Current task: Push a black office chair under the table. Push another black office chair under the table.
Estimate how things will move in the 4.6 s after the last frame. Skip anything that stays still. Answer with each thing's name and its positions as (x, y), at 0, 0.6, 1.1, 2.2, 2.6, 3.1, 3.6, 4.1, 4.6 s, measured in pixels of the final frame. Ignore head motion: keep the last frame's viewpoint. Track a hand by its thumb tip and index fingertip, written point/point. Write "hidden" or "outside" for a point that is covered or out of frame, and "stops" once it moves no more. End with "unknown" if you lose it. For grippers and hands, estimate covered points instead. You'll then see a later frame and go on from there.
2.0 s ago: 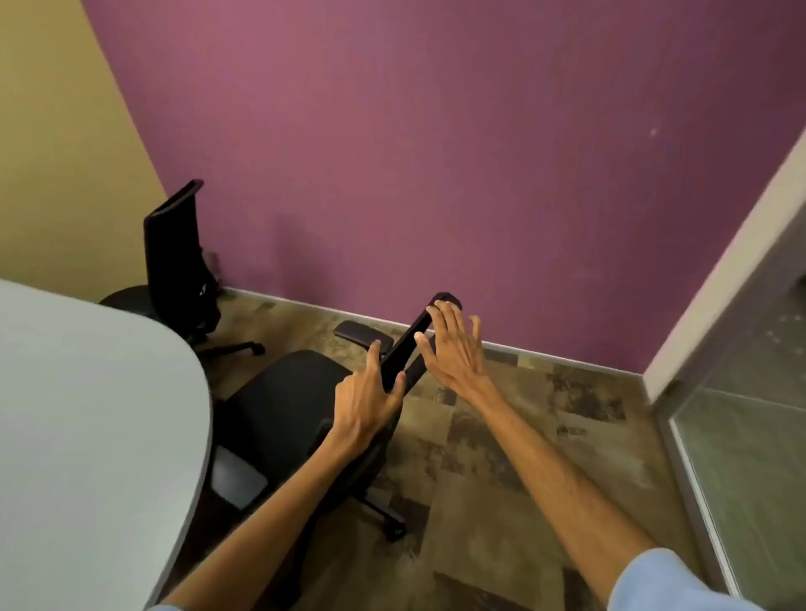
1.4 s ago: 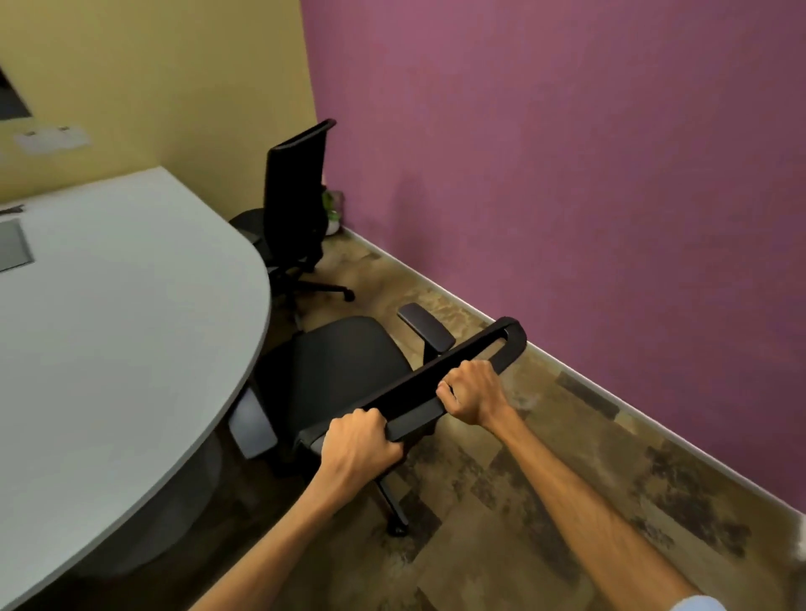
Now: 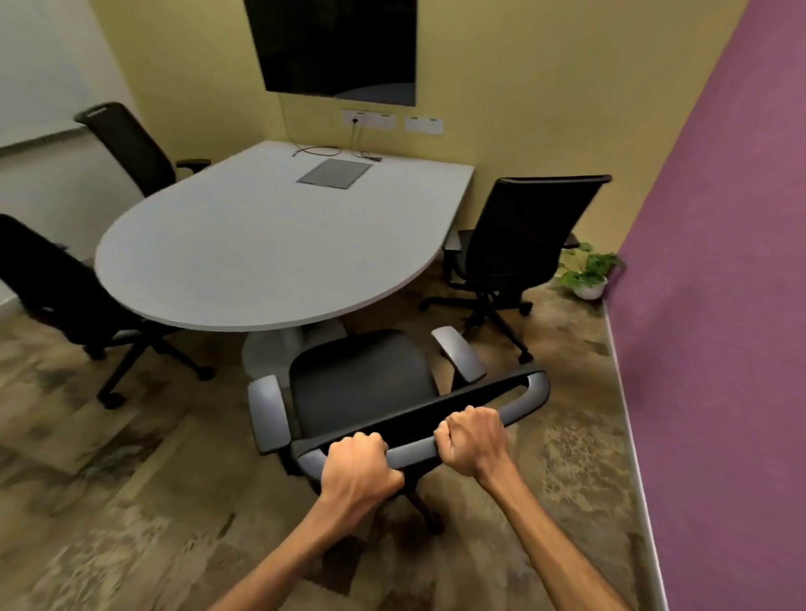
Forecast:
black office chair: (384, 409) (388, 385) (379, 371) (363, 333) (357, 330) (364, 332) (374, 316) (348, 330) (373, 321)
left hand: (393, 468)/(379, 461) (399, 430)/(386, 427) (378, 407)/(367, 401) (340, 310)/(333, 311) (330, 293)/(325, 294) (336, 300)/(332, 299) (354, 275)/(350, 275) (376, 271)/(355, 271) (518, 190)/(497, 179)
right hand: (441, 425)/(456, 446) (445, 383)/(460, 401) (420, 351)/(434, 367) (377, 279)/(392, 292) (367, 259)/(383, 270) (375, 266)/(389, 282) (387, 245)/(399, 260) (387, 248)/(392, 256) (531, 185)/(534, 182)

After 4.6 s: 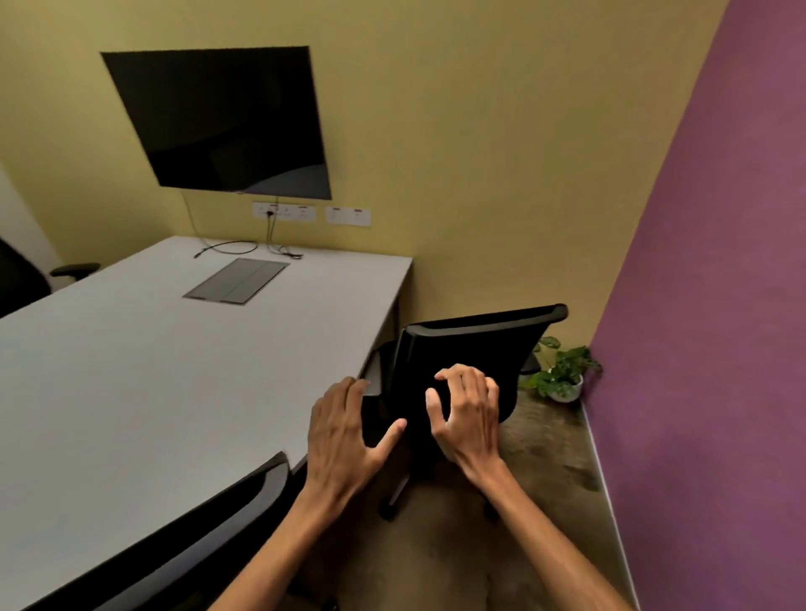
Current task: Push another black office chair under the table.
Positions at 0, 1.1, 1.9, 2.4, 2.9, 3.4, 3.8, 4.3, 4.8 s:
black office chair: (460, 372) (469, 369) (465, 344) (459, 318) (449, 290) (444, 269) (437, 258) (453, 241) (461, 234)
left hand: (400, 421)/(367, 388) (463, 340)/(451, 342) (477, 325)/(474, 323) (474, 298)/(476, 293) (459, 274)/(460, 269) (447, 259)/(447, 259) (435, 259)/(433, 261) (449, 240)/(432, 246) (466, 277)/(457, 284)
right hand: (433, 391)/(439, 380) (500, 314)/(514, 329) (508, 295)/(519, 305) (489, 270)/(500, 277) (465, 248)/(476, 254) (446, 235)/(457, 239) (438, 232)/(448, 238) (434, 231)/(432, 231) (428, 255)/(407, 250)

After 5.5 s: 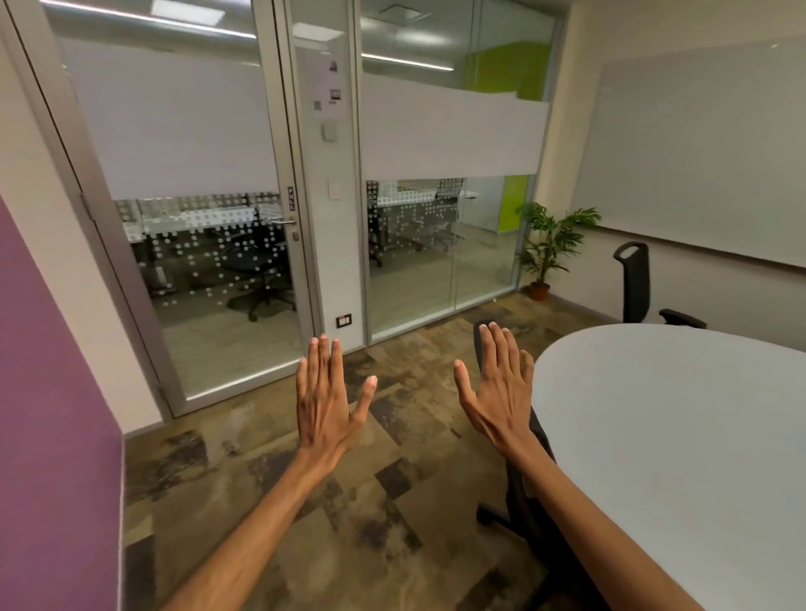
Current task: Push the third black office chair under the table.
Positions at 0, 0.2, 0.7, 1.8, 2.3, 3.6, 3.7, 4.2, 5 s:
black office chair: (639, 287) (639, 287) (639, 287) (639, 287) (639, 287) (639, 287) (639, 287) (622, 287) (639, 280)
left hand: (370, 378)/(334, 339) (363, 333)/(334, 303) (370, 253)/(349, 232) (417, 214)/(409, 203) (465, 199)/(459, 191) (596, 204)/(605, 197) (605, 210)/(616, 207) (616, 245)/(622, 246) (659, 251)/(661, 253)
right hand: (461, 361)/(487, 328) (439, 318)/(463, 290) (425, 252)/(444, 233) (453, 216)/(467, 207) (495, 204)/(508, 196) (609, 213)/(625, 211) (615, 217)/(631, 219) (620, 248)/(609, 253) (635, 246)/(624, 247)

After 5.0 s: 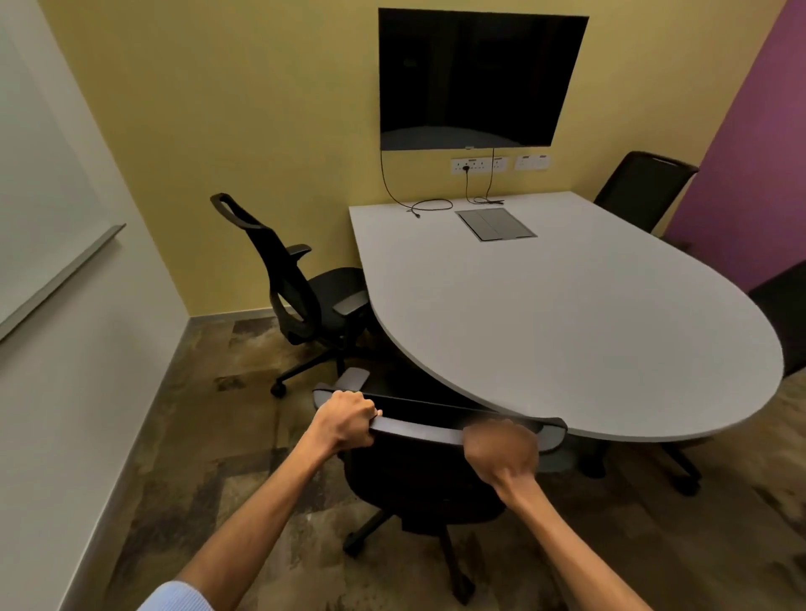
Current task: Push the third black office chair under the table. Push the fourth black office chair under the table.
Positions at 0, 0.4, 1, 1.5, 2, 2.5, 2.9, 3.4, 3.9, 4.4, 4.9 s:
black office chair: (428, 460) (412, 434) (401, 408) (398, 394) (407, 369) (404, 364) (401, 363) (378, 332) stops
left hand: (376, 417)/(358, 423) (355, 366)/(339, 369) (344, 331)/(338, 331) (340, 320)/(336, 317) (353, 295)/(350, 293) (357, 288)/(354, 289) (350, 291)/(349, 282) (302, 230)/(311, 213) (196, 190)/(197, 181) (179, 187)/(181, 177) (214, 213)/(222, 205)
right hand: (480, 425)/(492, 461) (432, 391)/(433, 424) (401, 353)/(393, 378) (394, 342)/(390, 367) (399, 314)/(389, 332) (398, 307)/(387, 325) (393, 309)/(384, 328) (347, 248)/(363, 247) (246, 185)/(259, 184) (212, 181)/(227, 183) (234, 208)/(231, 225)

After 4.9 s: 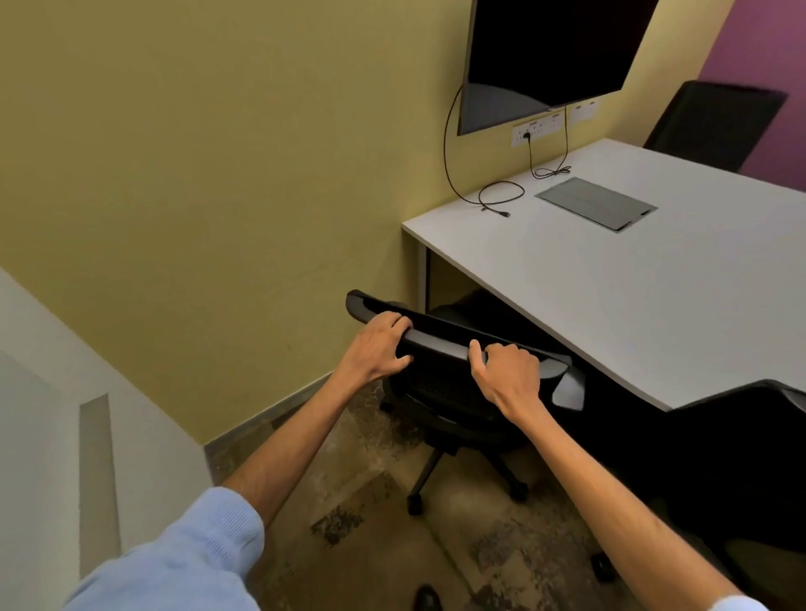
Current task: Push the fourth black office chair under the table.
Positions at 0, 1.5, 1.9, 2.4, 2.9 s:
black office chair: (456, 378) (452, 342) (459, 315) (468, 301) (473, 304)
left hand: (411, 360)/(405, 333) (386, 255)/(386, 254) (402, 232)/(400, 231) (414, 213)/(412, 212) (422, 215)/(421, 216)
right hand: (476, 345)/(494, 382) (428, 262)/(425, 289) (446, 239)/(441, 257) (451, 220)/(445, 237) (463, 220)/(457, 239)

